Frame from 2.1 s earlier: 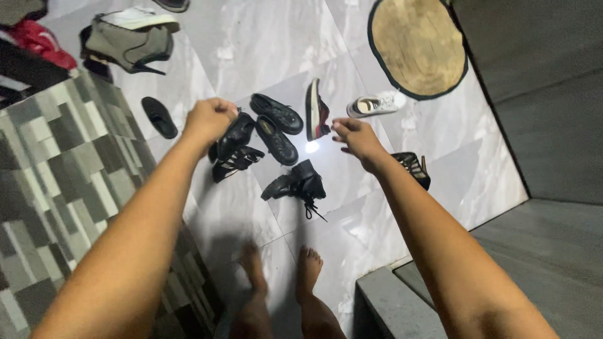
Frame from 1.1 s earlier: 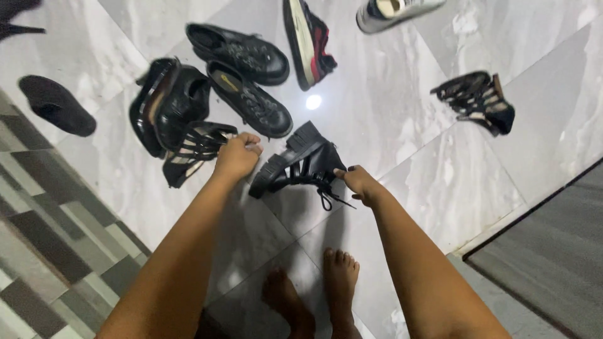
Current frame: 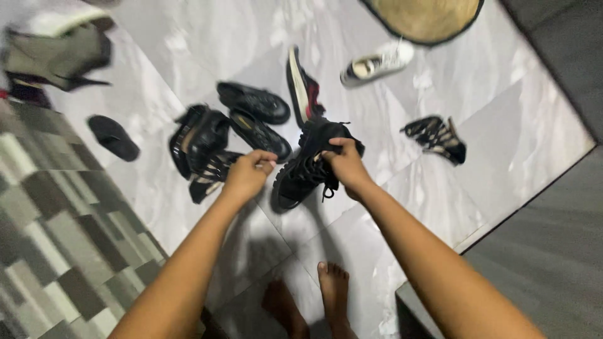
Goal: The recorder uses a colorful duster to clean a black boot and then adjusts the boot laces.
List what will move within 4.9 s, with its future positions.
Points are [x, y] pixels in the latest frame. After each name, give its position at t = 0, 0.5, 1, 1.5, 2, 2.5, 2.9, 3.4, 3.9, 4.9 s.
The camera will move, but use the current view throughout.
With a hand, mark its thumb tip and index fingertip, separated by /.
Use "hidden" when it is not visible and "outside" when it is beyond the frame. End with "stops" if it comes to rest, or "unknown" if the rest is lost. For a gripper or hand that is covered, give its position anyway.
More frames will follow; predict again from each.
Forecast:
black lace-up cutout boot: [309, 165] [166, 183] hidden hidden hidden hidden hidden hidden hidden hidden
left hand: [272, 162]/[272, 156] [175, 237]/[128, 181] unknown
right hand: [325, 153]/[331, 141] [195, 41]/[173, 34] unknown

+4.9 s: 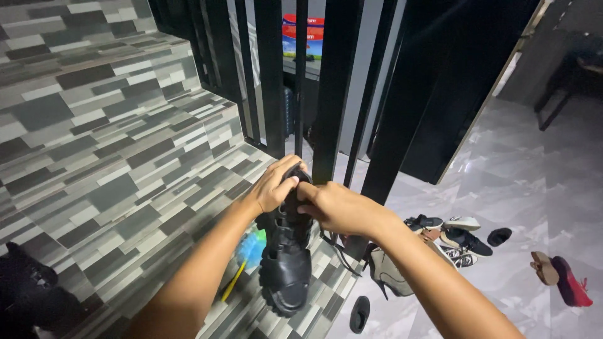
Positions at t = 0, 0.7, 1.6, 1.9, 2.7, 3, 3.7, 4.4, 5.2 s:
black lace-up cutout boot: [286, 245] [305, 239] [320, 212] [319, 221] [313, 225] [307, 225] [304, 226] [312, 224] [309, 222]
left hand: [294, 179]/[298, 171] [313, 227]/[305, 224] [303, 205]/[300, 197] [319, 214]/[318, 210] [321, 214]/[336, 192] [292, 200]/[301, 194] [312, 212]/[313, 208] [328, 223]/[318, 224] [315, 201]/[315, 205]
right hand: [301, 213]/[308, 205] [329, 216]/[320, 221] [342, 205]/[328, 205] [337, 209]/[325, 209] [331, 207]/[317, 209] [329, 206]/[317, 210] [328, 208]/[315, 211] [339, 209]/[327, 215] [327, 197]/[334, 209]

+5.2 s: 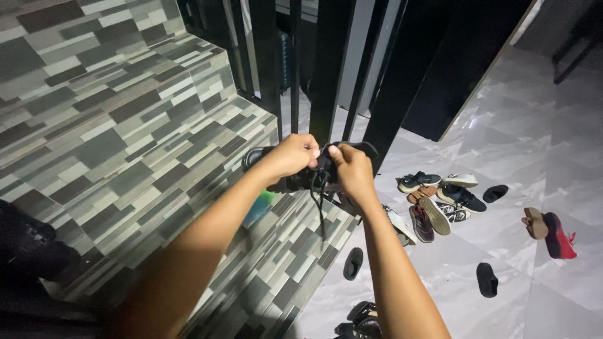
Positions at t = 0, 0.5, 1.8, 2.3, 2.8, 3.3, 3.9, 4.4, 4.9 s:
black lace-up cutout boot: [311, 171] [309, 176] [299, 184] [298, 185] [304, 179] [306, 179] [307, 185] [308, 186] [309, 182]
left hand: [317, 150]/[317, 155] [311, 152]/[308, 161] [285, 144]/[281, 150] [285, 131]/[288, 130] [261, 133]/[252, 124] [313, 172]/[316, 166] [286, 151]/[284, 150] [309, 171]/[305, 169] [302, 179]/[304, 182]
right hand: [330, 146]/[337, 159] [334, 146]/[326, 157] [328, 152]/[320, 165] [322, 153]/[316, 162] [335, 148]/[325, 159] [327, 144]/[320, 157] [335, 156]/[325, 169] [324, 160]/[316, 171] [329, 154]/[323, 161]

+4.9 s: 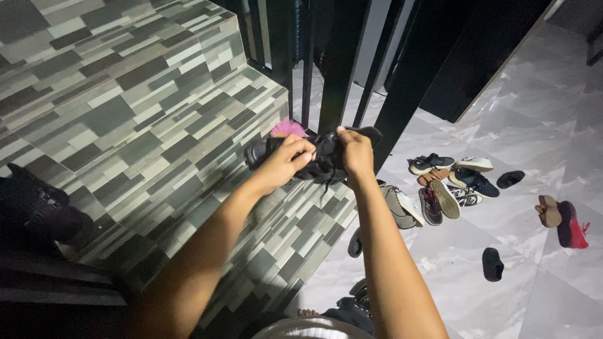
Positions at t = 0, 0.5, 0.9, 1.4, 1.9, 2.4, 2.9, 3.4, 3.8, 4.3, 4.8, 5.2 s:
black lace-up cutout boot: [318, 156] [295, 153] [310, 146] [314, 147] [338, 135] [332, 146] [319, 144] [336, 143] [326, 148] [319, 144] [319, 132] [322, 144]
left hand: [312, 153]/[313, 156] [295, 124]/[292, 140] [298, 157]/[299, 165] [316, 141]/[308, 131] [316, 129]/[313, 128] [265, 143]/[265, 132] [318, 136]/[317, 124] [258, 140]/[255, 125] [322, 154]/[321, 147] [289, 131]/[284, 121] [280, 122]/[280, 125] [286, 139]/[300, 119]
right hand: [340, 128]/[334, 136] [308, 117]/[310, 124] [347, 119]/[339, 129] [332, 119]/[331, 130] [380, 111]/[381, 116] [374, 123]/[368, 127] [344, 118]/[339, 125] [372, 118]/[363, 132] [353, 123]/[342, 134] [351, 118]/[340, 127] [357, 109]/[344, 120] [355, 114]/[344, 122]

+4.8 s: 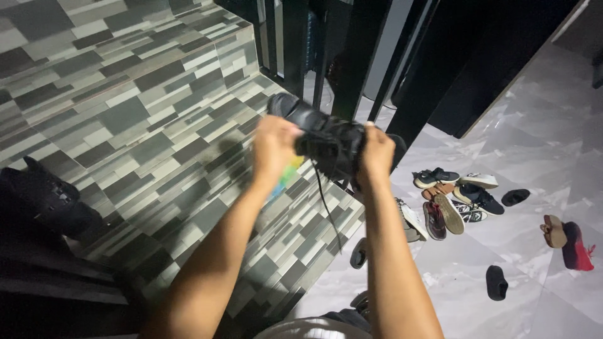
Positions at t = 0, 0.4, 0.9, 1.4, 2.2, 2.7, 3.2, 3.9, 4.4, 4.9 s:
black lace-up cutout boot: [332, 141] [334, 153] [338, 137] [336, 145] [310, 174] [304, 163] [309, 158] [309, 140] [312, 142] [322, 141]
left hand: [295, 130]/[294, 133] [300, 146]/[315, 127] [270, 130]/[268, 132] [308, 137]/[303, 134] [343, 88]/[340, 48] [301, 156]/[298, 144] [286, 141]/[281, 144] [291, 121]/[287, 124] [293, 125]/[284, 112] [266, 141]/[265, 134]
right hand: [369, 121]/[355, 131] [367, 125]/[356, 133] [382, 120]/[367, 127] [374, 125]/[362, 134] [337, 151]/[332, 159] [333, 140]/[324, 154] [340, 135]/[330, 148] [343, 111]/[339, 125] [345, 116]/[340, 124] [363, 117]/[352, 127]

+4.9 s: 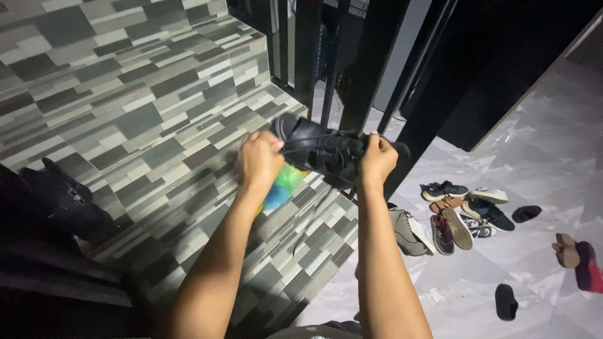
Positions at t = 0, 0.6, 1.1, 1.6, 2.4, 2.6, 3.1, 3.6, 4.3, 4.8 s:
black lace-up cutout boot: [332, 153] [321, 154] [333, 152] [320, 155] [333, 158] [333, 163] [322, 176] [307, 179] [303, 155] [310, 151]
left hand: [277, 152]/[276, 145] [306, 139]/[304, 137] [250, 157]/[249, 151] [307, 139]/[310, 137] [282, 144]/[281, 133] [325, 169]/[328, 155] [312, 164]/[313, 160] [304, 176]/[297, 163] [253, 139]/[257, 136] [313, 159]/[303, 144]
right hand: [374, 131]/[362, 140] [347, 126]/[343, 139] [373, 129]/[365, 145] [351, 128]/[348, 135] [376, 134]/[367, 142] [365, 134]/[353, 143] [330, 156]/[336, 146] [317, 156]/[319, 147] [327, 138]/[327, 120] [320, 137]/[323, 123]

